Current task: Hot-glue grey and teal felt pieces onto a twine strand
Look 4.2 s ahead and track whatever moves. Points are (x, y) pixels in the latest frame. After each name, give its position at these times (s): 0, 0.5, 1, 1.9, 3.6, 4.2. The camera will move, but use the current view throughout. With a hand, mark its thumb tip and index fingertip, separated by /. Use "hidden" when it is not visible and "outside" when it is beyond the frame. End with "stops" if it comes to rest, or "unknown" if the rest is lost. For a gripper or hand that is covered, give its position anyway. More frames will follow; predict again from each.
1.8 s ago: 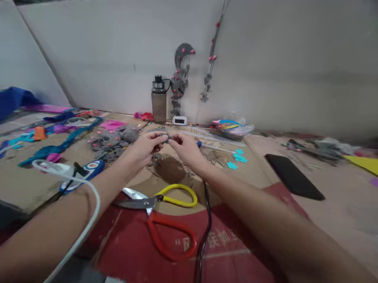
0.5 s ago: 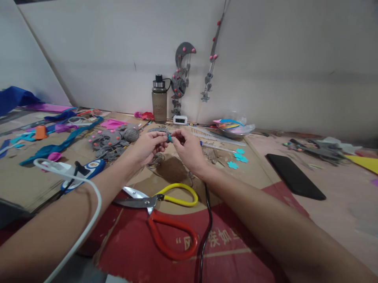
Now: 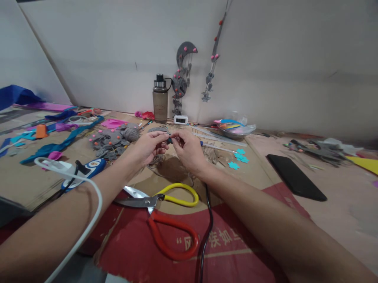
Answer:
teal and grey felt piece on twine strand: (169, 139) (170, 139) (170, 140) (142, 125) (155, 132) (158, 133)
blue hot glue gun: (201, 143) hidden hidden (185, 142) (181, 130) (180, 132)
left hand: (170, 136)/(169, 136) (171, 137)/(167, 136) (172, 138)/(170, 138) (141, 124)/(139, 125) (156, 131)/(152, 133) (158, 131)/(155, 133)
right hand: (174, 139)/(170, 139) (175, 137)/(174, 137) (174, 137)/(174, 141) (185, 146)/(184, 151) (180, 143)/(178, 137) (179, 145)/(176, 138)

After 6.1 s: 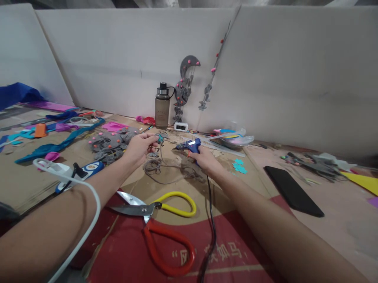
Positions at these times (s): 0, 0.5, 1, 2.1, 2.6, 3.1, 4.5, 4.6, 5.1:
teal and grey felt piece on twine strand: (161, 139) (165, 139) (166, 139) (170, 145) stops
blue hot glue gun: (191, 146) (195, 149) (201, 152) stops
left hand: (159, 137)/(157, 138) (164, 138)/(163, 139) (168, 139)/(165, 140) (172, 146)/(172, 144) (172, 145)/(170, 145) (172, 144)/(170, 146) (170, 142)/(168, 144) (171, 143)/(169, 144) (173, 145)/(172, 145)
right hand: (190, 153)/(191, 154) (175, 146)/(182, 137) (170, 138)/(171, 138) (172, 143)/(174, 144) (171, 145)/(172, 145) (172, 144)/(173, 146) (173, 144)/(173, 149) stops

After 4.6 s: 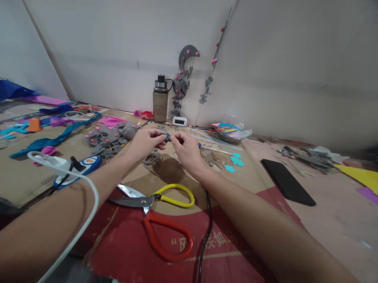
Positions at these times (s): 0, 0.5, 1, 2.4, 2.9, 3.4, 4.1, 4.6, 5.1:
teal and grey felt piece on twine strand: (168, 138) (170, 138) (170, 138) (170, 141) (167, 140) (168, 140) (169, 140) (165, 140) (150, 127)
blue hot glue gun: (200, 145) (200, 145) (200, 145) (200, 145) (200, 145) (200, 145) (200, 145) (200, 145) (185, 138)
left hand: (169, 136)/(168, 137) (172, 138)/(171, 138) (172, 139)/(172, 139) (173, 140)/(171, 140) (169, 137)/(166, 138) (170, 138)/(167, 140) (171, 139)/(169, 140) (168, 136)/(165, 139) (149, 126)/(148, 127)
right hand: (172, 136)/(171, 143) (173, 136)/(172, 144) (172, 137)/(171, 145) (173, 139)/(173, 141) (171, 138)/(171, 139) (171, 138)/(172, 136) (173, 139)/(173, 142) (170, 140)/(169, 141) (182, 139)/(182, 144)

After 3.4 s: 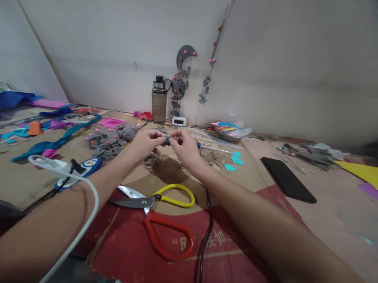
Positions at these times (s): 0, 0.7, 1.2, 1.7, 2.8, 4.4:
teal and grey felt piece on twine strand: (167, 141) (169, 141) (165, 140) (150, 128) (143, 117) (136, 124)
blue hot glue gun: (198, 145) (198, 145) (198, 145) (184, 138) (192, 144) (193, 143)
scissors with red and yellow handles: (152, 204) (152, 204) (152, 204) (152, 204) (152, 204) (198, 153)
left hand: (169, 139)/(167, 140) (170, 139)/(169, 140) (167, 137)/(164, 140) (148, 127)/(147, 128) (142, 119)/(142, 118) (133, 125)/(132, 124)
right hand: (171, 139)/(172, 137) (173, 140)/(172, 142) (169, 140)/(169, 141) (181, 140)/(182, 144) (196, 142)/(195, 143) (199, 165)/(192, 157)

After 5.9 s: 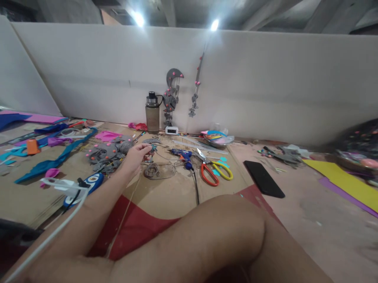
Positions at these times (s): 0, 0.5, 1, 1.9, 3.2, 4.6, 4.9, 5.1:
teal and grey felt piece on twine strand: (154, 147) (171, 125) (176, 128) (155, 112) (162, 146) stops
blue hot glue gun: (184, 156) (184, 156) (184, 156) (184, 156) (192, 140) (185, 146) stops
left hand: (153, 147)/(151, 148) (167, 125)/(167, 126) (174, 128)/(173, 129) (153, 112)/(152, 112) (162, 145)/(160, 146) stops

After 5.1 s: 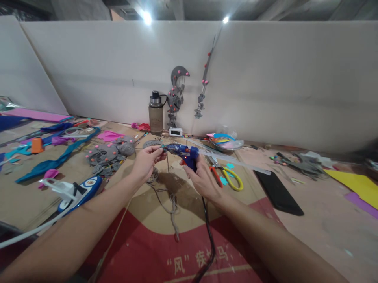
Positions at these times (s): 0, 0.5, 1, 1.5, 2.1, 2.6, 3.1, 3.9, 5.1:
left hand: (165, 148)/(163, 149) (165, 149)/(162, 149) (164, 148)/(162, 149) (165, 149)/(162, 149) (165, 149)/(162, 150) (161, 149)/(160, 149) (164, 149)/(163, 149) (166, 148)/(165, 149) (169, 155)/(170, 153)
right hand: (185, 164)/(183, 160) (185, 164)/(184, 160) (185, 165)/(184, 159) (184, 165)/(184, 158) (184, 165)/(183, 157) (188, 162)/(189, 157) (183, 160)/(191, 162) (169, 149)/(170, 150) (173, 151)/(172, 153)

